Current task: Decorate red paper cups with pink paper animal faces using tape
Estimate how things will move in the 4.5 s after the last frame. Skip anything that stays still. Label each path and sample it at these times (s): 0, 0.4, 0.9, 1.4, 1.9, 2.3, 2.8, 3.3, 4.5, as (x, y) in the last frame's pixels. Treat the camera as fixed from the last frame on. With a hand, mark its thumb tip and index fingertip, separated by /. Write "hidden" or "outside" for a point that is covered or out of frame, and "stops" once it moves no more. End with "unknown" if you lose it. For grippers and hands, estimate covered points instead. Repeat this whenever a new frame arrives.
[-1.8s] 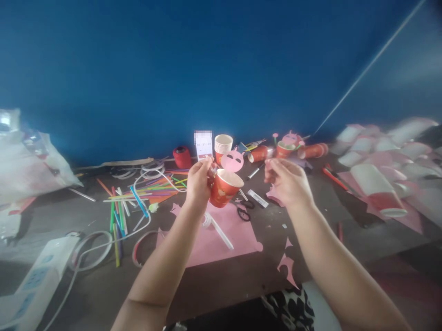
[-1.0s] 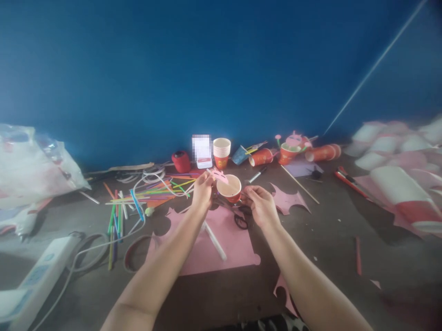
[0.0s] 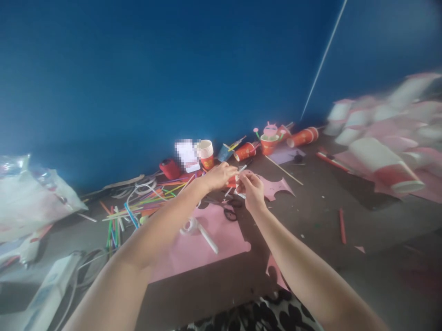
red paper cup with pink animal face: (231, 181) (218, 173) (214, 199) (218, 207) (221, 215) (217, 211) (209, 209) (214, 211) (213, 208)
left hand: (227, 181)/(238, 175) (220, 172)/(220, 172) (212, 191)/(215, 176) (225, 198)/(217, 173) (223, 194)/(222, 198) (218, 189)/(221, 189) (209, 186)/(213, 184) (214, 188)/(217, 183) (210, 183)/(212, 186)
right hand: (241, 174)/(242, 178) (242, 174)/(243, 177) (228, 188)/(229, 188) (230, 186)/(232, 187) (227, 185)/(228, 185) (224, 186)/(223, 185) (215, 176)/(216, 174) (215, 176)/(216, 171) (215, 185)/(214, 182)

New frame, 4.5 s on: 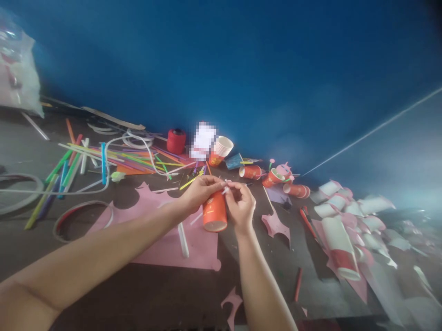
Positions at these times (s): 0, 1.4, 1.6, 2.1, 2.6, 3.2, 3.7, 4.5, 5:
small pink paper circle: (227, 190) (234, 247) stops
left hand: (227, 185)/(224, 189) (226, 186)/(225, 190) (225, 184)/(224, 189) (223, 179)/(220, 182) (224, 175)/(225, 176) (229, 180)/(230, 184) (230, 180)/(229, 185) (228, 182)/(226, 185) (229, 183)/(223, 184)
right hand: (228, 189)/(227, 185) (232, 184)/(228, 185) (234, 184)/(229, 184) (221, 190)/(219, 187) (223, 190)/(221, 192) stops

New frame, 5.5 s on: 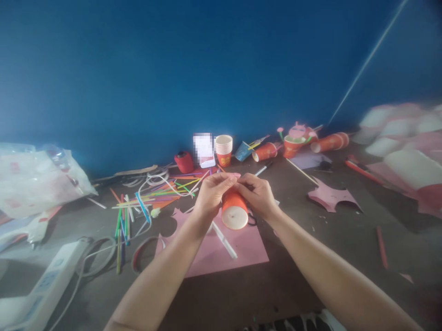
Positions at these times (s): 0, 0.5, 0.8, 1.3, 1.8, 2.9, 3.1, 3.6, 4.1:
red paper cup with pink animal face: (234, 209) (232, 210) (234, 210) (237, 210) (235, 210) (237, 206) (234, 206) (240, 200) (241, 195)
short stick with round pink paper tip: (235, 177) (234, 177) (235, 177) (236, 176) (234, 177) (237, 182) (238, 182) (244, 182) (245, 179)
right hand: (235, 184)/(233, 187) (234, 186)/(232, 188) (235, 185)/(234, 188) (235, 184)/(234, 187) (234, 185)/(233, 187) (240, 182)/(239, 182) (238, 184)/(238, 181) (247, 177)/(247, 176) (251, 177)/(252, 177)

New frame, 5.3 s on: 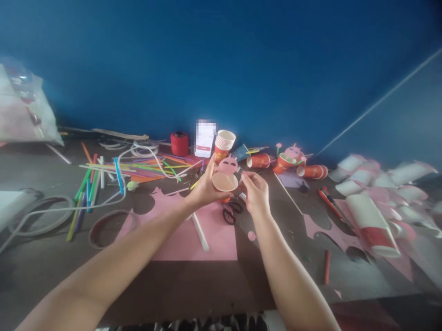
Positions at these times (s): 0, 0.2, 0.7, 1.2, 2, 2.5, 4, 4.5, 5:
red paper cup with pink animal face: (225, 187) (223, 187) (222, 189) (221, 191) (221, 193) (222, 194) (221, 196) stops
left hand: (233, 197)/(215, 153) (233, 193)/(222, 158) (227, 173)/(227, 169) (226, 175)/(227, 173) (226, 175)/(228, 173) (227, 175)/(229, 174) (229, 181)/(227, 181) (230, 180)/(229, 180) (231, 180)/(229, 178)
right hand: (243, 174)/(244, 176) (243, 174)/(244, 176) (239, 175)/(239, 178) (235, 179)/(234, 181) (237, 178)/(231, 177) (237, 179)/(229, 179) (234, 183)/(226, 179) (234, 183)/(228, 180) (236, 180)/(234, 184)

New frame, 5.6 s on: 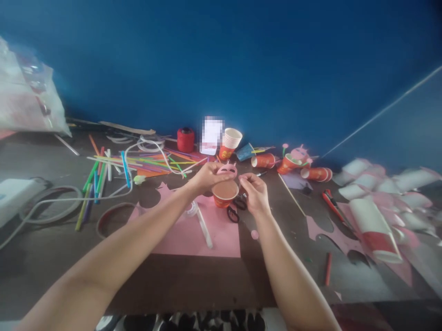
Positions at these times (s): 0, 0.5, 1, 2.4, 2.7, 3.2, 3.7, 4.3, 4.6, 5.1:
red paper cup with pink animal face: (224, 194) (227, 195) (226, 194) (238, 164) (236, 162) (238, 164) stops
left hand: (235, 176)/(235, 175) (234, 179)/(233, 176) (233, 176)/(229, 176) (243, 166)/(239, 144) (242, 166)/(238, 143) (237, 166)/(235, 147) (236, 167)/(234, 144) (197, 189)/(202, 176) (190, 196)/(192, 182) (226, 193)/(224, 165)
right hand: (241, 178)/(240, 180) (242, 176)/(240, 177) (242, 179)/(238, 172) (272, 172)/(269, 170) (271, 171)/(267, 170) (265, 172)/(262, 171) (268, 171)/(266, 171) (260, 224)/(255, 219) (259, 237)/(253, 235) (256, 191)/(255, 191)

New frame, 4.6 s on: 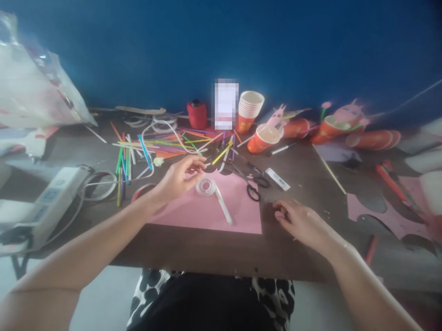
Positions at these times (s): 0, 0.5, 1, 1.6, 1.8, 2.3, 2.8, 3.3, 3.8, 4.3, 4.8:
clear tape roll: (206, 187) (206, 187) (203, 186) (229, 167) (229, 170) (225, 175) (224, 179) (224, 176) (223, 175) (227, 175) (232, 170)
small pink paper circle: (279, 214) hidden hidden (228, 198) stops
left hand: (204, 176)/(206, 161) (243, 171)/(239, 139) (209, 198)/(212, 179) (234, 179)/(232, 157) (235, 184)/(232, 160) (230, 186)/(230, 164) (234, 192)/(227, 168) (234, 189)/(227, 167) (233, 189)/(226, 165) (232, 188)/(228, 164) (225, 176)/(228, 175)
right hand: (281, 215)/(275, 212) (280, 167)/(279, 166) (236, 194)/(231, 193) (242, 173)/(241, 159) (237, 180)/(237, 166) (235, 186)/(233, 177) (236, 186)/(234, 180) (235, 185)/(233, 181) (234, 184)/(234, 175) (235, 181)/(238, 168) (239, 175)/(242, 166)

